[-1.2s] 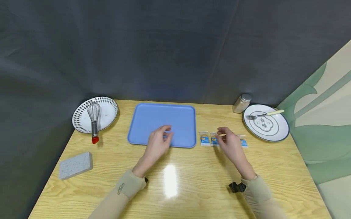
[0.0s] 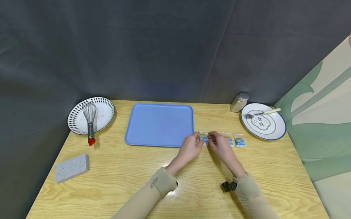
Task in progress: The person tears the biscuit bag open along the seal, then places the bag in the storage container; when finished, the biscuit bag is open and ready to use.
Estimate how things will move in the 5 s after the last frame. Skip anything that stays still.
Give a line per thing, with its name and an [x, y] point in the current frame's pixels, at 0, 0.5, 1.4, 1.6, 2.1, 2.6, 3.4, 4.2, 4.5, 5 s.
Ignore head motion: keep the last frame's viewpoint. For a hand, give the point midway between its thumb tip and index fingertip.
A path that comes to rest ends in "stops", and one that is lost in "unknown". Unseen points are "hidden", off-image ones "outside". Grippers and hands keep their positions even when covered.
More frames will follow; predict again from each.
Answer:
small blue biscuit bag: [203, 139] [202, 138] [201, 138] [200, 138] [194, 140] [191, 143] [188, 144] [186, 146] [186, 146] [187, 143]
left hand: [206, 136] [206, 138] [201, 136] [200, 135] [198, 132] [196, 133] [196, 135] [194, 136] stops
right hand: [213, 138] [211, 137] [208, 137] [207, 137] [202, 141] [199, 137] [198, 135] [195, 137] stops

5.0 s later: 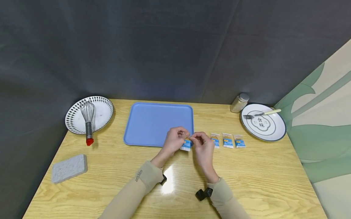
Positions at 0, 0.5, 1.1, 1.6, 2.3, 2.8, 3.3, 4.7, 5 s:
small blue biscuit bag: [187, 144] [187, 142] [186, 141] [185, 139] [180, 140] [182, 141] [183, 139] [182, 140] [180, 140]
left hand: [194, 134] [193, 133] [192, 132] [191, 132] [186, 131] [183, 132] [181, 135] [180, 138] [180, 132]
right hand: [195, 137] [195, 138] [193, 141] [192, 144] [192, 142] [194, 134] [193, 137] [192, 135] [201, 130]

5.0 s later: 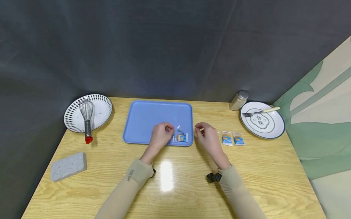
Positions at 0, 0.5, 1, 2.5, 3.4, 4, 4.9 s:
small blue biscuit bag: [214, 139] [214, 139] [214, 138] [206, 135] [195, 142] [193, 142] [191, 143]
left hand: [179, 130] [203, 129] [215, 138] [207, 130] [203, 132] stops
right hand: [200, 128] [221, 130] [223, 136] [214, 133] [206, 136] [203, 136] [202, 137]

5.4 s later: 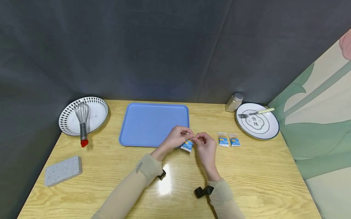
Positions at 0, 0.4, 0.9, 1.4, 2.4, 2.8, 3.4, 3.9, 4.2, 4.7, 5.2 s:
small blue biscuit bag: [188, 145] [184, 137] [183, 135] [181, 131] [181, 122] [178, 126] stops
left hand: [197, 136] [192, 130] [188, 127] [187, 123] [180, 118] [176, 125] [175, 126] [175, 126] [174, 125] [184, 116] [207, 129]
right hand: [198, 138] [193, 138] [189, 142] [190, 136] [191, 119] [187, 122] [186, 123] [186, 124] [188, 122] [206, 121] [221, 128]

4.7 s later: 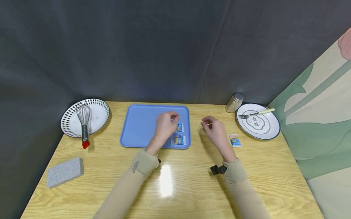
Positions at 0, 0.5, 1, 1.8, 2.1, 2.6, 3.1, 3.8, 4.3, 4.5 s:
small blue biscuit bag: [223, 140] [223, 140] [223, 140] [221, 139] [218, 136] [210, 139] [205, 141] [200, 146] stops
left hand: [184, 117] [208, 130] [222, 138] [224, 139] [220, 134] [212, 129] [211, 131] [208, 136] stops
right hand: [206, 122] [222, 129] [234, 136] [230, 136] [226, 134] [217, 137] [214, 139] [210, 139] stops

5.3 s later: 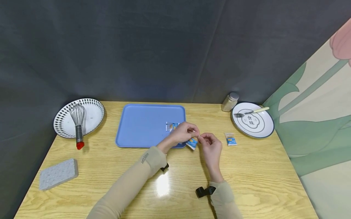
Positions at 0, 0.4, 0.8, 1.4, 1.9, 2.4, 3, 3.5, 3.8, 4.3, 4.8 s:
small blue biscuit bag: [192, 142] [191, 141] [195, 139] [195, 138] [196, 139] [190, 135] [174, 129] [162, 127] [157, 126] stops
left hand: [203, 135] [202, 132] [203, 130] [202, 129] [202, 130] [196, 126] [177, 122] [162, 122] [156, 124] [154, 124] [153, 125]
right hand: [203, 136] [202, 135] [203, 134] [202, 136] [203, 139] [199, 137] [184, 134] [173, 124] [166, 123] stops

